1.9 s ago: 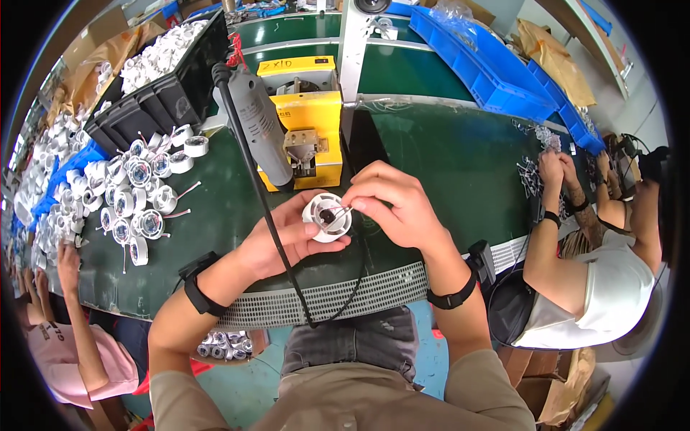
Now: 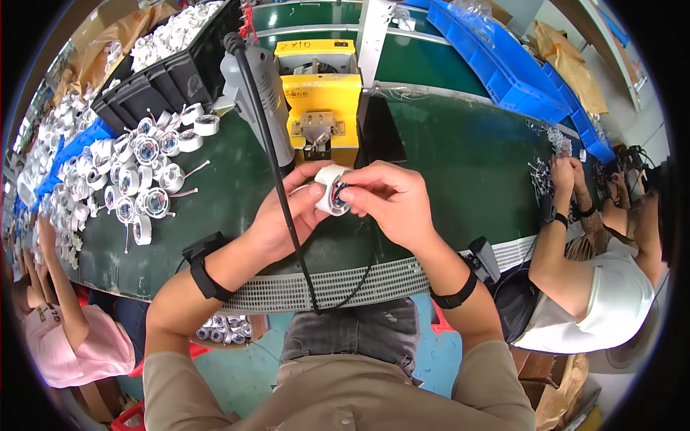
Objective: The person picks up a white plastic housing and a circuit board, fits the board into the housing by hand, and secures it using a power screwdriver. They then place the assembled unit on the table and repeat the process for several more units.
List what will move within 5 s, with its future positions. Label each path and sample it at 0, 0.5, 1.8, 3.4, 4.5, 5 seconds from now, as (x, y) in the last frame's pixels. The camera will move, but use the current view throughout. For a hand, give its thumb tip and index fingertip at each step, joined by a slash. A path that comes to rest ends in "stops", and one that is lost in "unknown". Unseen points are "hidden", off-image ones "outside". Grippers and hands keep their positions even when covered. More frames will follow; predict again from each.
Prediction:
gray power screwdriver: (262, 106) (262, 106) (385, 55) (363, 109) (368, 104) (423, 32)
white housing with wired circuit board: (334, 190) (324, 188) (321, 209) (314, 198) stops
left hand: (312, 183)/(331, 161) (295, 185)/(304, 168) (320, 208)/(329, 196) (313, 194)/(319, 185) (313, 194)/(321, 184) (313, 199)/(319, 188)
right hand: (347, 192)/(345, 180) (328, 198)/(331, 172) (352, 40)/(351, 44) (333, 108)/(325, 97) (316, 104)/(318, 102) (423, 2)/outside

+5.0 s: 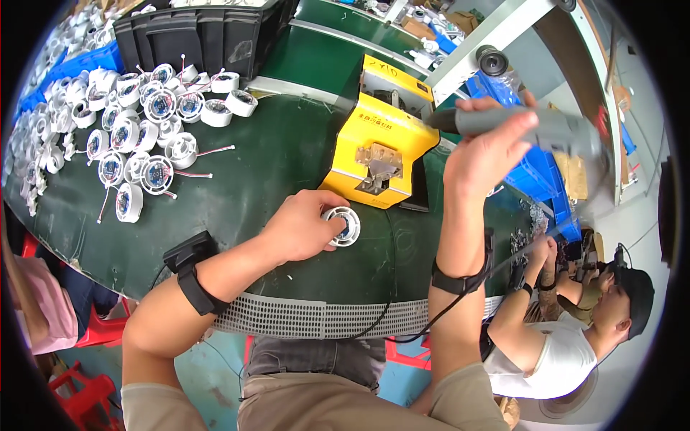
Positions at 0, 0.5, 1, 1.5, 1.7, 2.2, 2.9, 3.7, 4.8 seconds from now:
gray power screwdriver: (515, 127) (493, 149) (485, 132) (465, 175) (457, 174) (457, 187) (390, 130) stops
white housing with wired circuit board: (341, 226) (343, 224) (343, 223) (341, 218) (341, 219) (343, 218) (212, 127) stops
white housing with wired circuit board: hidden hidden (482, 188) hidden hidden hidden (477, 182) (349, 237) (358, 231)
left hand: (342, 224)/(344, 212) (342, 222)/(344, 211) (343, 220)/(346, 211) (343, 214)/(344, 205) (343, 214)/(344, 205) (345, 213)/(345, 205) (280, 208)/(275, 193) (357, 219)/(368, 217) (353, 232)/(376, 205)
right hand: (544, 120)/(526, 93) (498, 138)/(461, 115) (485, 115)/(453, 108) (472, 168)/(424, 143) (462, 171)/(416, 146) (440, 199)/(403, 161) (466, 185)/(484, 191) (386, 238)/(381, 227) (376, 250)/(370, 254)

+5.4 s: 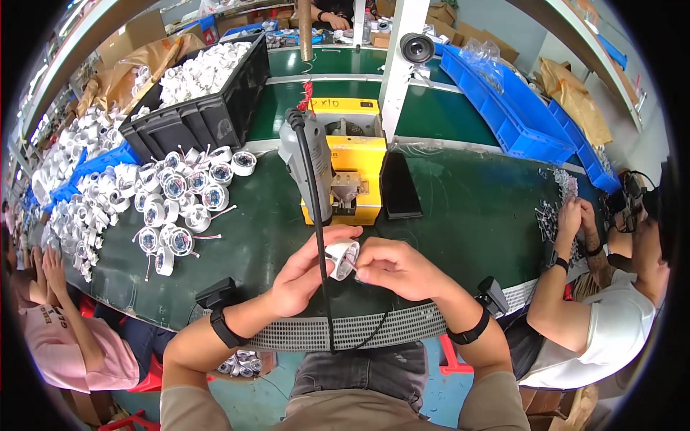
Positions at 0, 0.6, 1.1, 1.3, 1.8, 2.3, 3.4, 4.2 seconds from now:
gray power screwdriver: (309, 167) (309, 167) (309, 167) (309, 167) (309, 167) (406, 132) (380, 186) (379, 179)
white housing with wired circuit board: (342, 260) (332, 248) (341, 259) (343, 259) (346, 256) (345, 255) (339, 251) (341, 249)
left hand: (333, 264)/(352, 232) (315, 250)/(327, 216) (332, 261)/(349, 219) (334, 261)/(348, 217) (347, 256)/(352, 235) (343, 255)/(354, 239) (337, 247)/(345, 237) (342, 242)/(349, 234)
right hand: (360, 275)/(361, 273) (377, 249)/(375, 234) (353, 268)/(354, 255) (353, 268)/(356, 253) (357, 210)/(366, 183) (381, 131)/(409, 101) (363, 193)/(376, 162) (345, 205)/(359, 172)

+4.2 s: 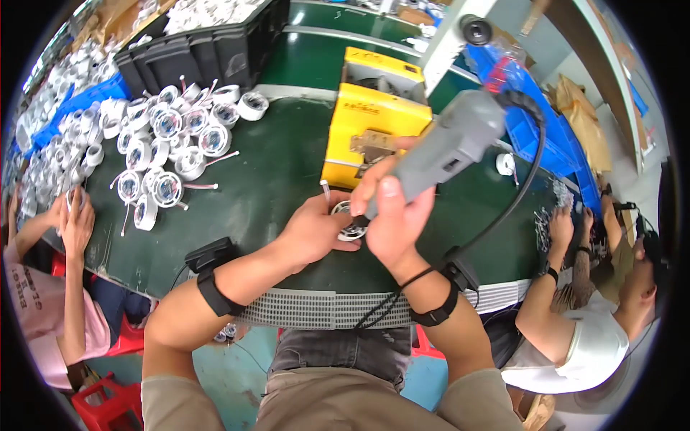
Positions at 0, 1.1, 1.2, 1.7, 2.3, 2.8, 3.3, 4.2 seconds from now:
gray power screwdriver: (437, 153) (317, 105) (317, 105) (317, 105) (317, 105) (317, 105) (317, 105) (308, 102)
white housing with wired circuit board: (505, 164) (362, 222) (359, 216) (332, 214) (335, 208) (334, 202) (345, 213) hidden
left hand: (353, 212)/(359, 205) (298, 201)/(314, 190) (307, 200)/(317, 189) (341, 240)/(338, 192) (328, 182)/(354, 183) (328, 183)/(348, 174) (347, 207)/(366, 178) (344, 215)/(351, 194)
right hand: (386, 173)/(397, 140) (328, 254)/(333, 193) (330, 246)/(341, 186) (362, 223)/(354, 215) (368, 215)/(371, 216) (388, 212)/(389, 196) (363, 228)/(370, 214) (277, 149)/(318, 100)

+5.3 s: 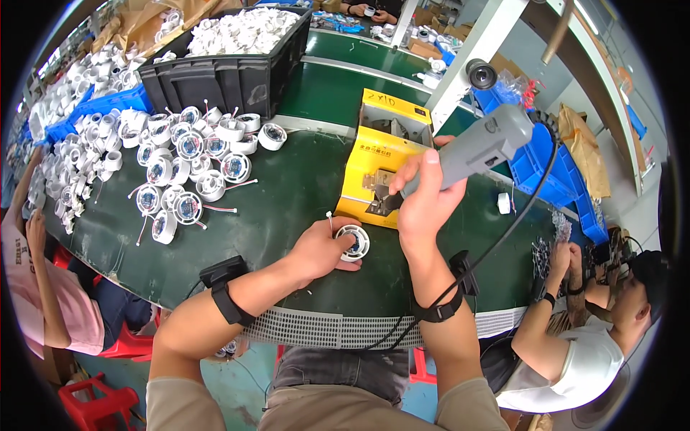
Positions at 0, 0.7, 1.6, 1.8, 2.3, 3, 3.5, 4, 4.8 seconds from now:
gray power screwdriver: (466, 154) (438, 188) (379, 156) stops
white housing with wired circuit board: (503, 203) (503, 203) (496, 198) (468, 203) (365, 255) (350, 249) (356, 252) (355, 250) (367, 254)
left hand: (353, 237)/(359, 230) (355, 233)/(361, 231) (260, 180)/(245, 162) (326, 224)/(318, 230) (367, 246)/(377, 234) (349, 213)/(367, 231) (366, 249)/(375, 232) (359, 258)/(369, 218) (380, 265)/(380, 213)
right hand: (430, 150)/(434, 138) (395, 192)/(400, 172) (491, 190)/(510, 196) (453, 207)/(474, 193) (375, 260)/(380, 235) (375, 261)/(379, 257) (373, 259)/(369, 259) (388, 272)/(394, 258) (378, 260)/(383, 238)

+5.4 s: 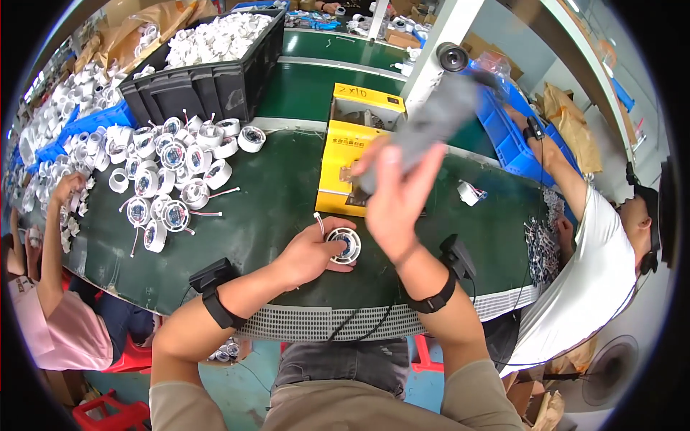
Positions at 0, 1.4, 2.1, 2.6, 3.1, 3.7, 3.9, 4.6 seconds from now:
gray power screwdriver: (423, 129) (437, 127) (435, 130) (429, 172) (405, 174) (384, 168) (355, 154) (355, 154)
white housing with wired circuit board: (343, 246) hidden (344, 240) (337, 229) (336, 230) (320, 228) hidden hidden
white housing with wired circuit board: (469, 193) (469, 193) (469, 193) (469, 193) (469, 193) (469, 193) (452, 199) (349, 237)
right hand: (386, 146)/(409, 114) (425, 124)/(422, 110) (426, 129)/(421, 113) (423, 172)/(411, 146) (393, 178)/(388, 152) (374, 194)/(365, 160) (440, 167)/(461, 158) (349, 249)/(365, 223)

